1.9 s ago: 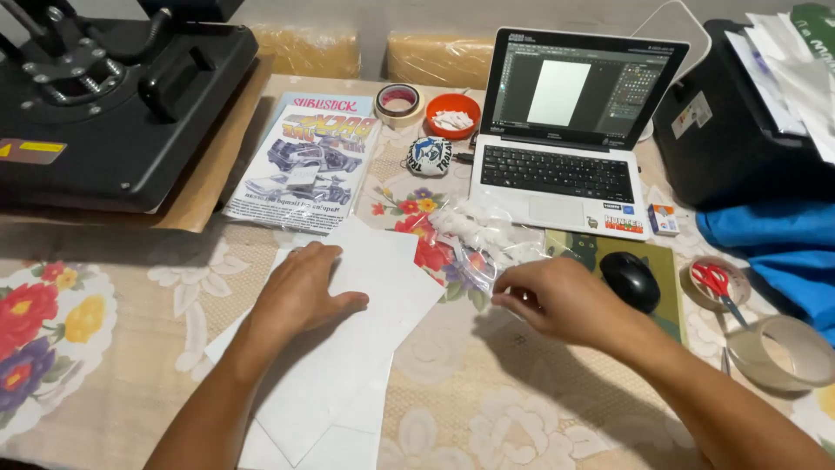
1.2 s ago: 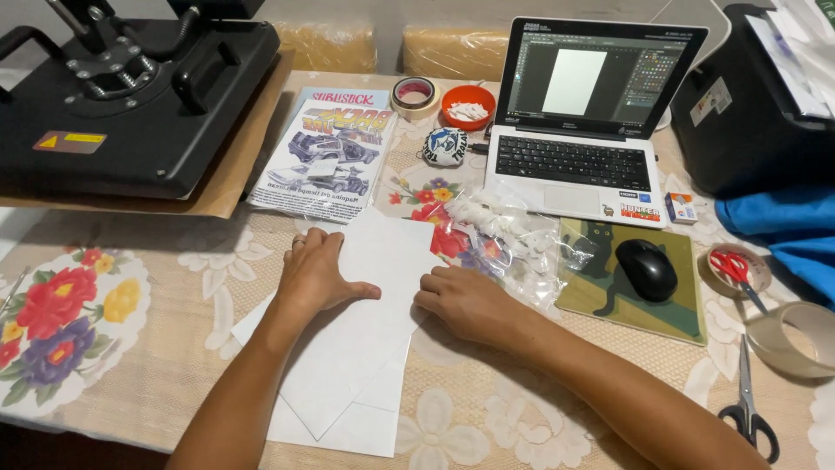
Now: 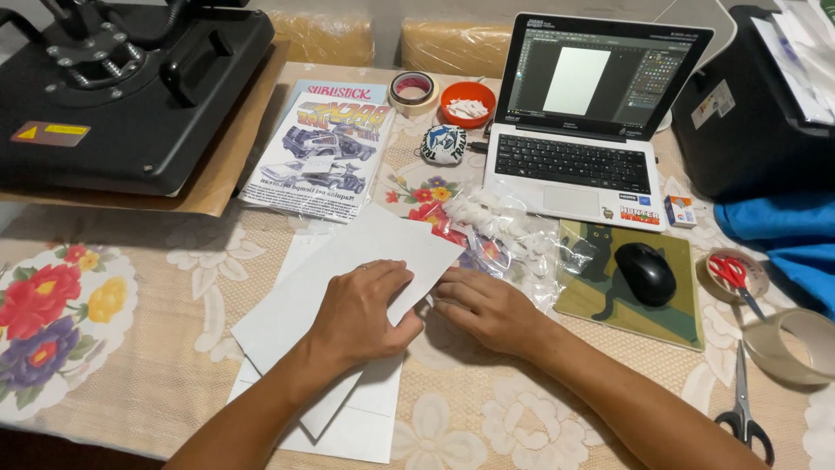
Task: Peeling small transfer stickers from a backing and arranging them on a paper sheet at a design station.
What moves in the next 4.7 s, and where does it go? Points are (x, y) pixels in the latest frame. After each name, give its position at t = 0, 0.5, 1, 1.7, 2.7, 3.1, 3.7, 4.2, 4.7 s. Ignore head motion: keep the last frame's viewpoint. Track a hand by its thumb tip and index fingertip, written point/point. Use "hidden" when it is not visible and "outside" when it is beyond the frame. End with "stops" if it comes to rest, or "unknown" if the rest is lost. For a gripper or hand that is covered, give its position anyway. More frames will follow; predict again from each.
small white sticker strip: hidden hidden hidden hidden (555, 285) (553, 294) (555, 295) (503, 350) (502, 350)
left hand: (416, 311)/(411, 277) (418, 328)/(413, 295) (479, 305)/(474, 262) (498, 295)/(484, 252) (534, 286)/(540, 285) (543, 291)/(545, 288) (538, 295)/(551, 290) (525, 304)/(530, 300) (503, 333)/(508, 336)
right hand: (441, 317)/(432, 306) (509, 307)/(498, 285) (574, 282)/(580, 219) (567, 277)/(562, 220) (572, 289)/(584, 257) (564, 303)/(587, 294) (566, 305)/(601, 269) (589, 290)/(624, 254) (561, 295)/(584, 255)

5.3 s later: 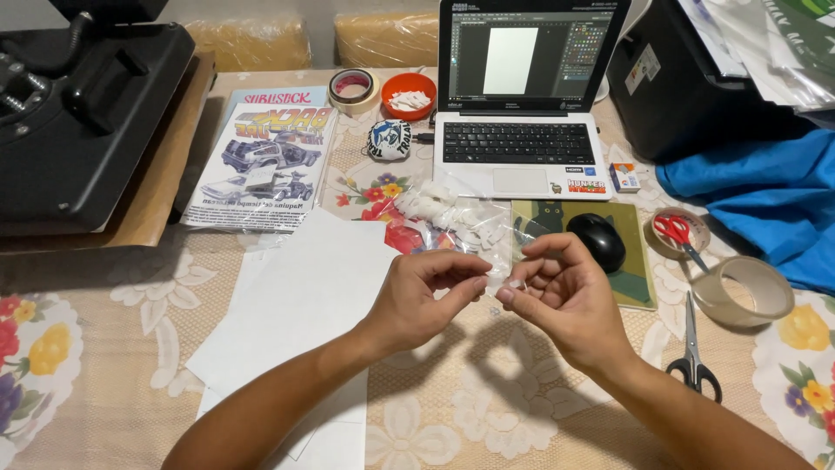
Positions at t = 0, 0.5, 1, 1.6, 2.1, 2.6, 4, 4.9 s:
left hand: (482, 280)/(491, 267) (487, 291)/(480, 272) (486, 297)/(480, 276) (497, 309)/(482, 274) (488, 301)/(478, 275) (485, 295)/(470, 276) (477, 291)/(460, 251) (489, 295)/(472, 263)
right hand: (505, 296)/(525, 250) (505, 295)/(533, 256) (505, 295)/(542, 261) (504, 297)/(540, 261) (504, 298)/(523, 256) (504, 295)/(526, 283) (514, 292)/(525, 259) (489, 311)/(521, 255)

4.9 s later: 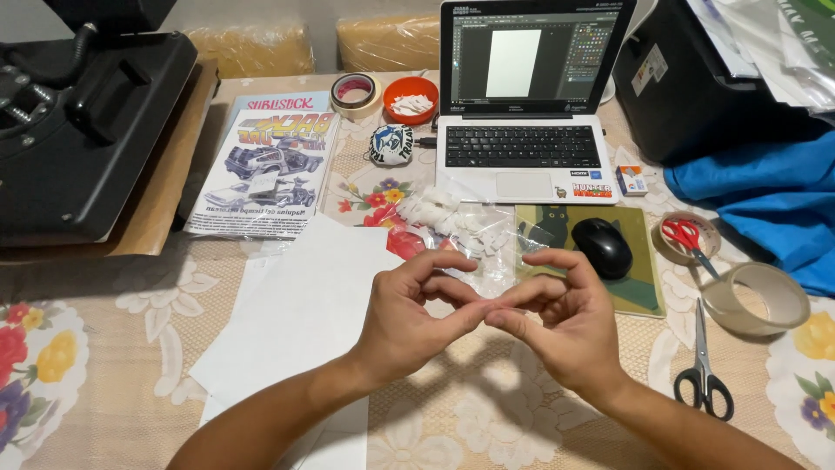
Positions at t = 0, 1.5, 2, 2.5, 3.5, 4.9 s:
white paper sheet with notched edge: (297, 323) (297, 323) (297, 323) (304, 345) (303, 330) (332, 320)
left hand: (491, 304)/(473, 272) (384, 88)/(387, 82) (346, 313)/(330, 273) (326, 293)/(277, 250) (354, 257)/(329, 225) (387, 247)/(367, 245)
right hand: (491, 320)/(524, 262) (521, 275)/(515, 276) (507, 287)/(502, 278) (403, 287)/(400, 270) (423, 312)/(404, 296) (430, 342)/(428, 345)

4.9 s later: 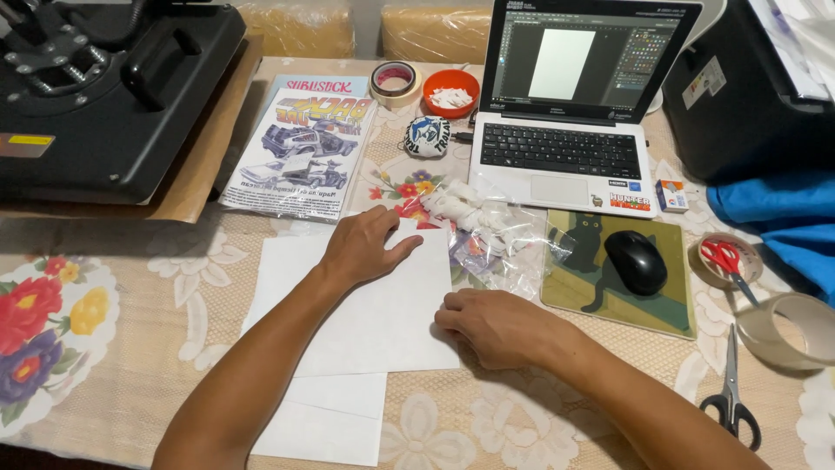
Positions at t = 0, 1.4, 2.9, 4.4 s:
left hand: (417, 237)/(396, 233) (415, 237)/(396, 235) (419, 235)/(390, 237) (480, 266)/(471, 229)
right hand: (454, 336)/(450, 338) (470, 334)/(462, 333) (571, 288)/(562, 264) (534, 272)/(545, 219)

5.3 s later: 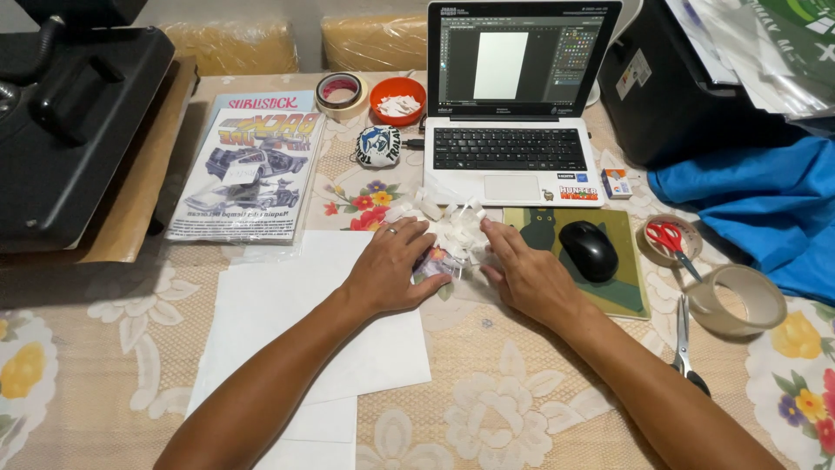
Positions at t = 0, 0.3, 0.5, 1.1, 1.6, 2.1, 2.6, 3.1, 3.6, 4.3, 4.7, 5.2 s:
small translucent sticker strip: (478, 213) (475, 210) (484, 199) (524, 171) (553, 171) (487, 263) (483, 266) (478, 271) (496, 281) (497, 291) stops
left hand: (447, 278)/(435, 239) (451, 281)/(440, 241) (449, 281)/(438, 241) (445, 278)/(433, 239) (448, 274)/(444, 235) (470, 271)/(477, 258) (462, 262)/(466, 252) (464, 273)/(465, 249) (473, 287)/(466, 263) (471, 291)/(462, 272) (470, 292)/(470, 268) (479, 298)/(464, 258)
right hand: (490, 264)/(478, 219) (485, 265)/(478, 218) (497, 258)/(486, 208) (507, 257)/(538, 184) (518, 243)/(561, 185) (499, 259)/(525, 213) (493, 280)/(513, 271) (492, 286)/(503, 259) (484, 291)/(497, 275) (479, 294)/(496, 289) (484, 296)/(501, 293) (486, 294)/(509, 267)

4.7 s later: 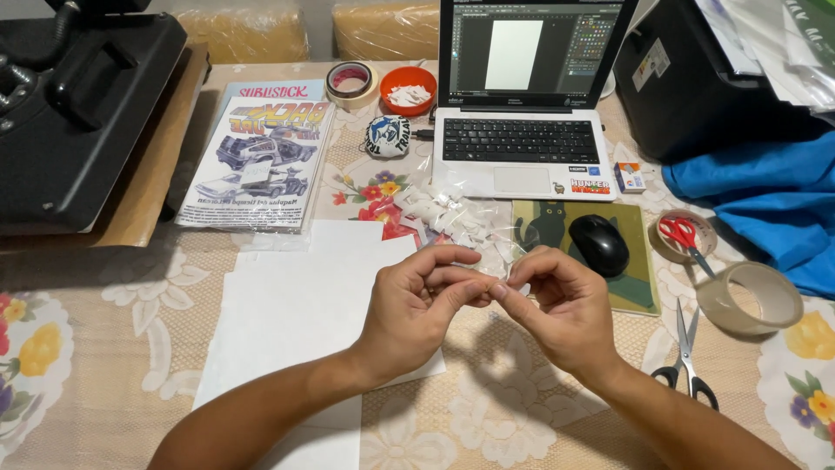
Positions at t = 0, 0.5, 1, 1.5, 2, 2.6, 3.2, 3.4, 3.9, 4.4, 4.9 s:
small translucent sticker strip: (511, 286) (512, 281) (503, 282) (497, 281) (494, 283) (492, 290) (491, 292) (489, 287) (492, 280) (493, 295) (499, 300)
left hand: (479, 284)/(480, 259) (489, 290)/(474, 249) (479, 284)/(467, 249) (480, 289)/(463, 260) (483, 295)/(465, 265) (485, 301)/(466, 270) (482, 296)/(463, 269) (475, 290)/(455, 257) (470, 278)/(449, 251) (485, 297)/(464, 264) (498, 303)/(495, 301)
right hand: (493, 288)/(511, 286) (495, 286)/(520, 259) (489, 288)/(508, 247) (490, 290)/(499, 281) (494, 293)/(502, 283) (495, 305)/(517, 272) (511, 295)/(550, 260) (504, 297)/(552, 239) (495, 320)/(534, 233) (503, 296)/(529, 252) (506, 298)/(538, 242)

